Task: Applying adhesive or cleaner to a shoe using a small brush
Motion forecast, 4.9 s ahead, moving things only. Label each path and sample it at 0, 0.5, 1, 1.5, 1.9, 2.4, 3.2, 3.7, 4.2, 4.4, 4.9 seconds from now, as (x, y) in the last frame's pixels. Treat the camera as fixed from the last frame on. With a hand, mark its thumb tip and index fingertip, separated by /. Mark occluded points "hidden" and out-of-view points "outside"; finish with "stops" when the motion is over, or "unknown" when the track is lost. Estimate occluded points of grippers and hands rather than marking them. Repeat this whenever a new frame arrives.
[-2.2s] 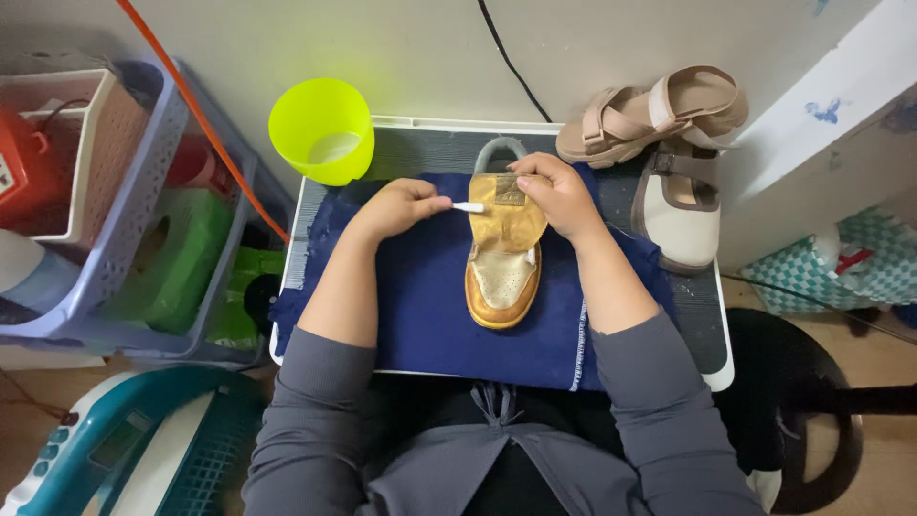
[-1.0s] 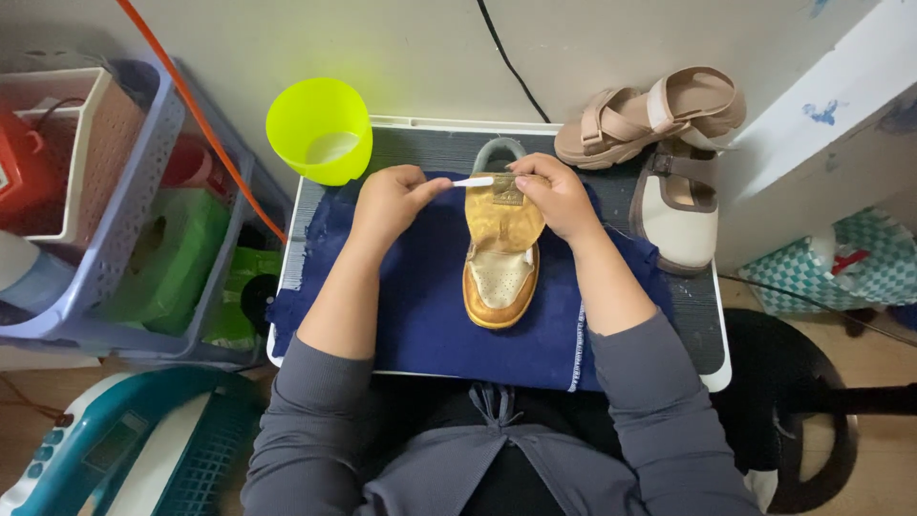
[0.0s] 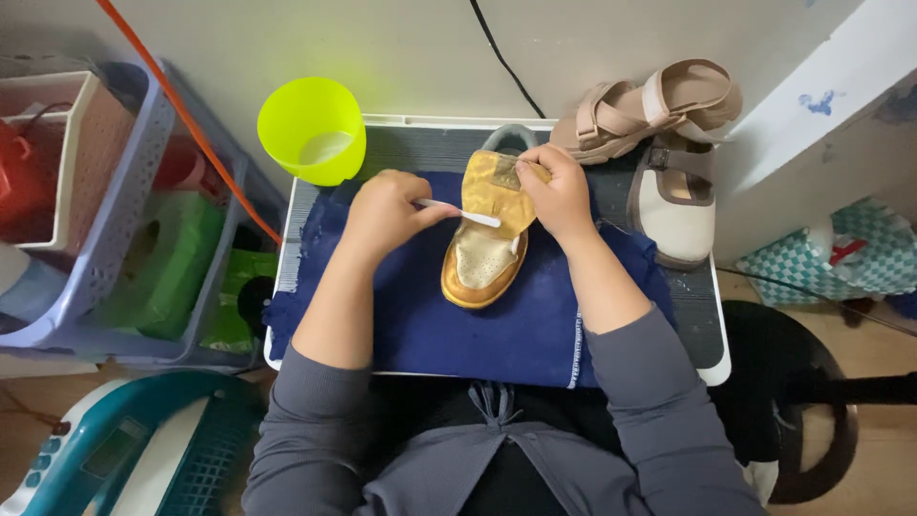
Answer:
white toothbrush: (457, 212) (447, 206) (448, 200) (467, 208) (468, 208) (466, 208) (456, 222) (448, 218) (471, 221) stops
left hand: (453, 213)/(424, 208) (445, 207)/(410, 195) (443, 200)/(408, 195) (460, 209)/(427, 207) (461, 209)/(428, 208) (462, 210)/(431, 209) (453, 221)/(422, 211) (446, 218)/(413, 200) (474, 218)/(438, 204) stops

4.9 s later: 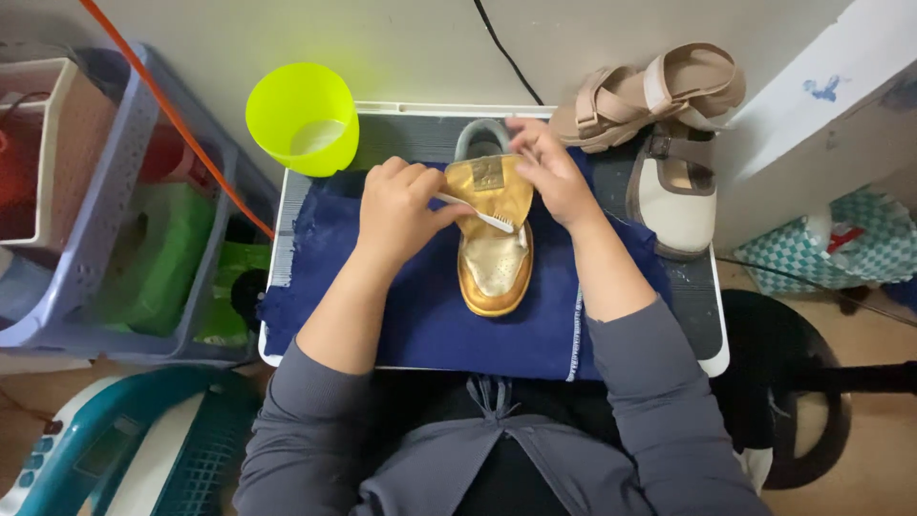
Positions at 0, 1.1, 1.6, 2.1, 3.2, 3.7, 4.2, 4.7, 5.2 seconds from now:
white toothbrush: (474, 212) (490, 215) (474, 198) (491, 204) (467, 194) (489, 224) (484, 219) (442, 187) (433, 190)
left hand: (473, 208)/(439, 193) (488, 213)/(455, 200) (469, 198)/(427, 199) (484, 204)/(451, 202) (459, 195)/(420, 193) (482, 219)/(454, 210) (476, 216)/(446, 204) (437, 190)/(404, 182) (432, 192)/(402, 182)
right hand: (517, 162)/(512, 146) (512, 172)/(504, 165) stops

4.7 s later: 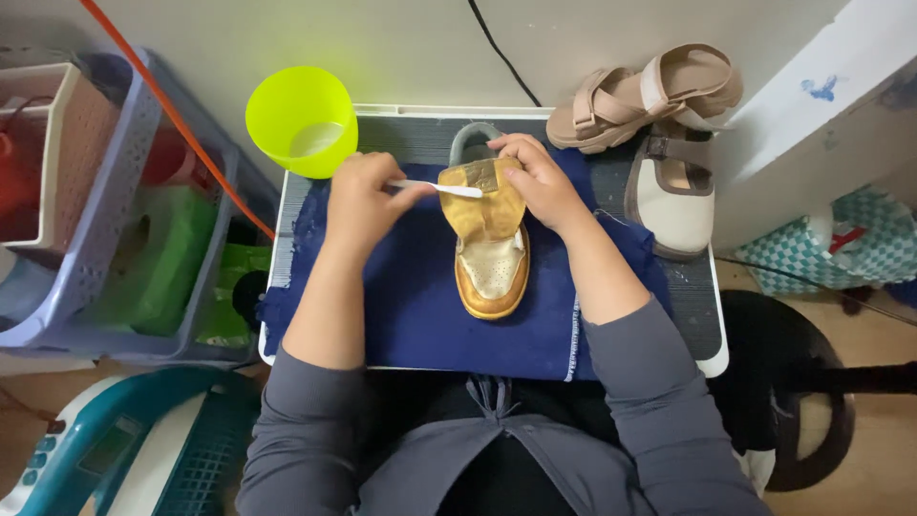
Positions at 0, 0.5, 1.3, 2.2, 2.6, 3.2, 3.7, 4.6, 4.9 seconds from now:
white toothbrush: (437, 188) (428, 191) (428, 214) (428, 204) (434, 209) (437, 204) (428, 181) (444, 224) (433, 211)
left hand: (433, 191)/(400, 183) (428, 193)/(398, 183) (427, 215)/(410, 202) (427, 204)/(411, 192) (431, 206)/(412, 194) (434, 207)/(413, 198) (424, 182)/(401, 180) (442, 224)/(426, 221) (428, 211)/(413, 210)

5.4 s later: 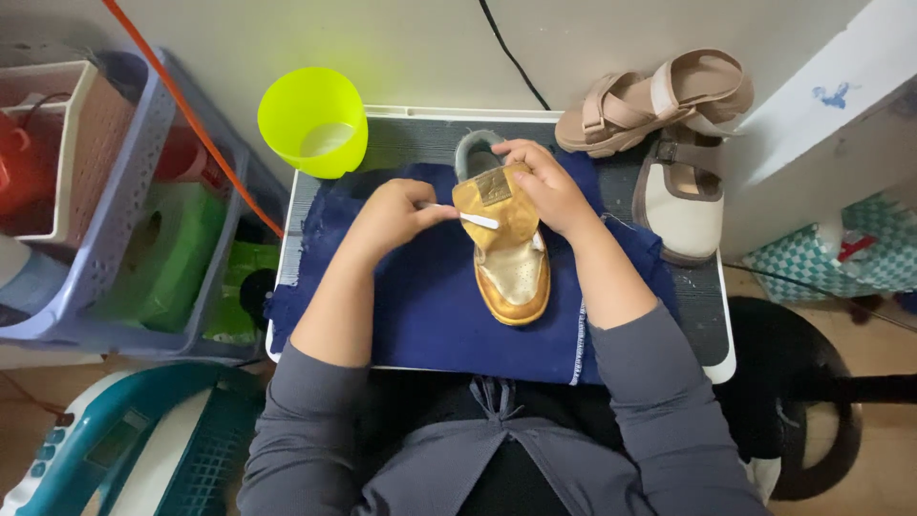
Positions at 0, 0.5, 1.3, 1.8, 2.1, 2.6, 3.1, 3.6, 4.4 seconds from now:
white toothbrush: (460, 215) (456, 199) (452, 181) (450, 173) (450, 190) (453, 214) (451, 213) (441, 181) (446, 178)
left hand: (457, 215)/(434, 214) (452, 200)/(438, 204) (454, 183)/(428, 191) (451, 175)/(428, 186) (449, 189)/(426, 199) (451, 210)/(430, 218) (447, 211)/(428, 216) (440, 183)/(424, 194) (443, 179)/(425, 191)

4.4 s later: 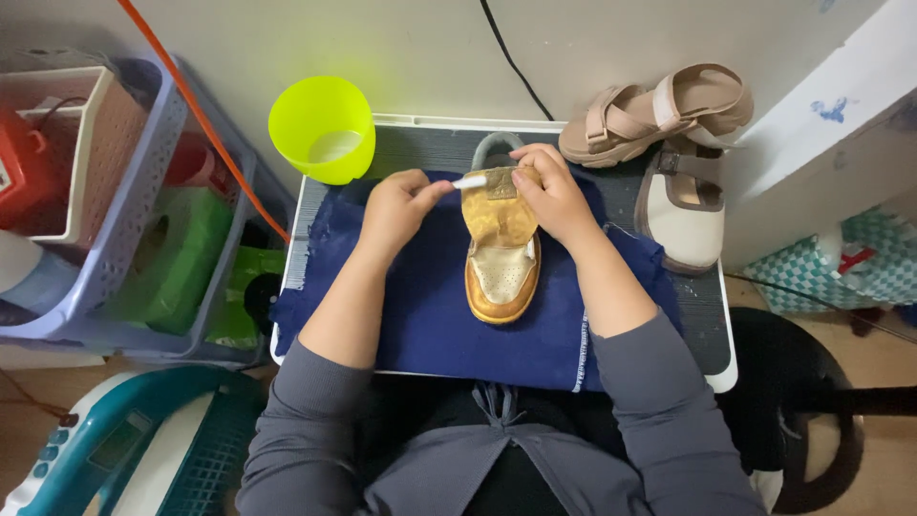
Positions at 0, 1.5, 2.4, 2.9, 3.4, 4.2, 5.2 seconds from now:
white toothbrush: (453, 186) (458, 207) (449, 233) (438, 223) (447, 224) (442, 229) (456, 253)
left hand: (450, 187)/(432, 199) (459, 208)/(439, 214) (450, 234)/(423, 224) (437, 227)/(409, 212) (445, 226)/(416, 215) (442, 231)/(415, 223) (456, 253)/(433, 239)
right hand: (515, 175)/(522, 177) (515, 179)/(521, 178) (525, 171)/(542, 177) (528, 172)/(544, 182) (525, 170)/(536, 178) stops

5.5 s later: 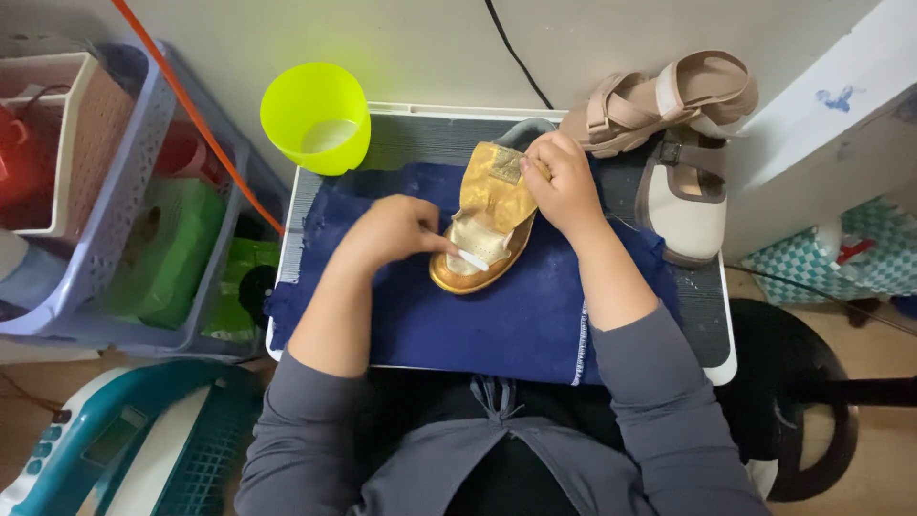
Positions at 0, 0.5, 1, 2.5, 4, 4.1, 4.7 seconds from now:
white toothbrush: (456, 251) (442, 263) (431, 253) (450, 238) (461, 240) (484, 254) (450, 257)
left hand: (455, 252)/(434, 238) (440, 264)/(420, 249) (427, 252)/(408, 239) (448, 243)/(422, 230) (457, 243)/(432, 230) (478, 255)/(455, 241) (448, 257)/(420, 244)

